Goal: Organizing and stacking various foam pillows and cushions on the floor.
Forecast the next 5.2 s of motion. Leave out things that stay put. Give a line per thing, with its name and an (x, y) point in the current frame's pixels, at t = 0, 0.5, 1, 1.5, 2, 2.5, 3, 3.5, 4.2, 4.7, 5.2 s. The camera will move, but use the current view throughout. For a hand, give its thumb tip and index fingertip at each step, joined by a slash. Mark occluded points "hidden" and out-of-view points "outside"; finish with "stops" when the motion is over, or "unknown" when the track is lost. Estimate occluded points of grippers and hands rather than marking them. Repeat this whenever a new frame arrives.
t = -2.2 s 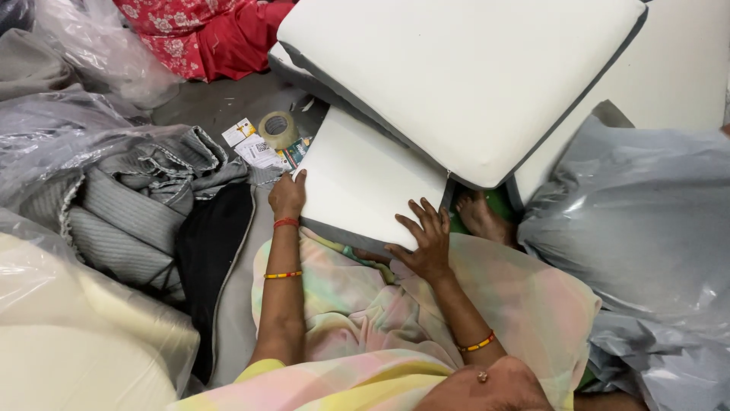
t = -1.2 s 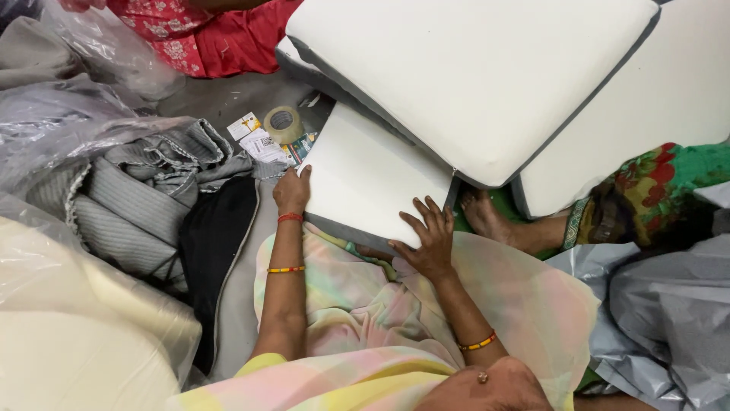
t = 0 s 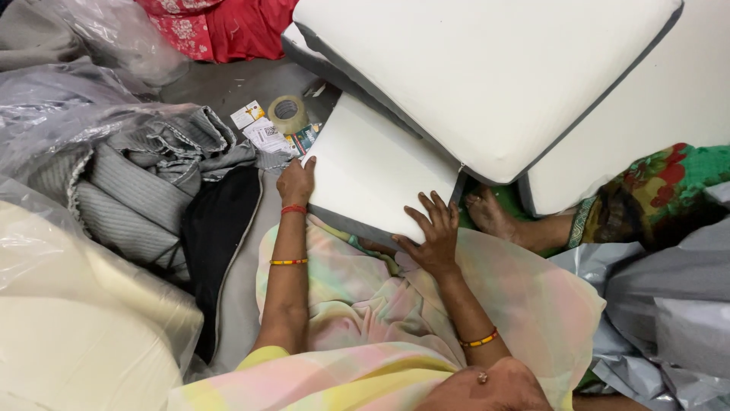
rolled white and grey pillow in clear plastic: hidden hidden hidden hidden hidden hidden (229, 214) (234, 210) (239, 222) (249, 247) (276, 291)
left hand: (313, 158)/(301, 166) (313, 158)/(301, 166) (314, 158)/(301, 166) (315, 159)/(302, 163) (315, 160)/(303, 166) (318, 161)/(305, 169) (339, 176)/(322, 153) (218, 214)/(197, 217) (252, 256)/(208, 235) (283, 301)/(233, 289) (231, 340)/(217, 319)
right hand: (391, 236)/(407, 209) (391, 236)/(407, 209) (391, 236)/(407, 208) (392, 235)/(408, 208) (393, 235)/(407, 208) (394, 236)/(408, 210) (395, 237)/(410, 212) (399, 235)/(413, 211) (340, 220)/(349, 189) (276, 163)/(280, 147) (357, 260)/(346, 218)

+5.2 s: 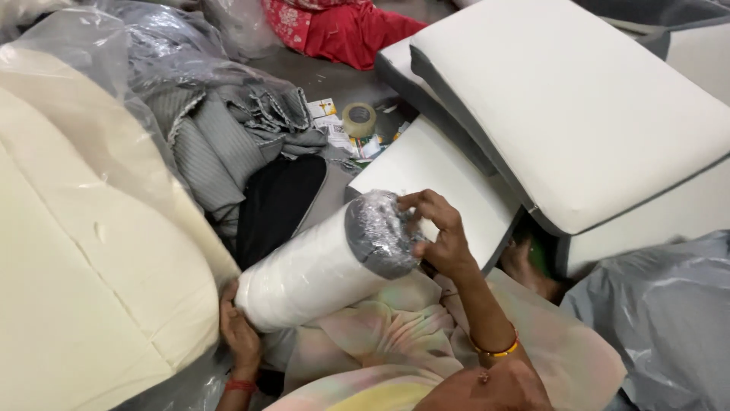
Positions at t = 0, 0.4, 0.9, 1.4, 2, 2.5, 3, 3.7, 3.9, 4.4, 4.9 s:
rolled white and grey pillow in clear plastic: (325, 265) (327, 267) (441, 300) (448, 318) (434, 324) (438, 310) (430, 316) (423, 319) stops
left hand: (251, 301)/(240, 278) (233, 294)/(228, 284) (311, 247)/(305, 229) (405, 267)/(393, 240) (484, 269)/(466, 242) (518, 263)/(503, 270) (515, 297)/(506, 301) (507, 278)/(496, 281) (508, 278)/(501, 276) (503, 279)/(496, 274) (500, 283)/(497, 276)
right hand: (418, 257)/(408, 219) (389, 276)/(382, 222) (601, 370)/(555, 311) (506, 312)/(524, 294) (473, 300)/(476, 279) (428, 247)/(421, 239) (418, 263)/(419, 251) (425, 268)/(457, 264) (424, 267)/(440, 254) (423, 277)/(439, 271) (420, 285)/(417, 261)

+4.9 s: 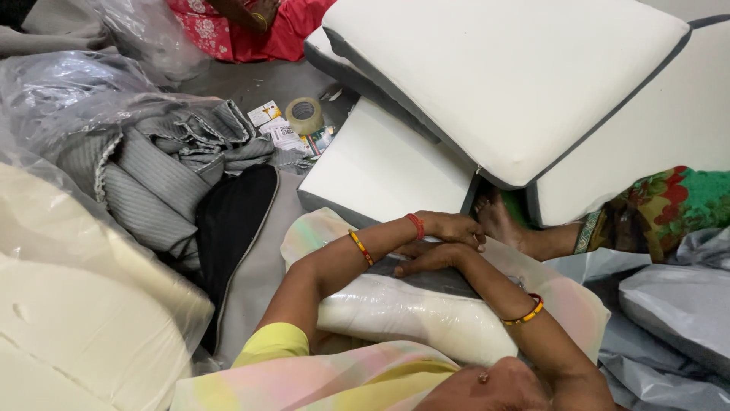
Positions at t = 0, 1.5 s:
rolled white and grey pillow in clear plastic: (413, 311) (435, 289)
left hand: (482, 253)/(481, 244) (478, 236)/(482, 215)
right hand: (400, 275)/(396, 249) (410, 296)/(394, 229)

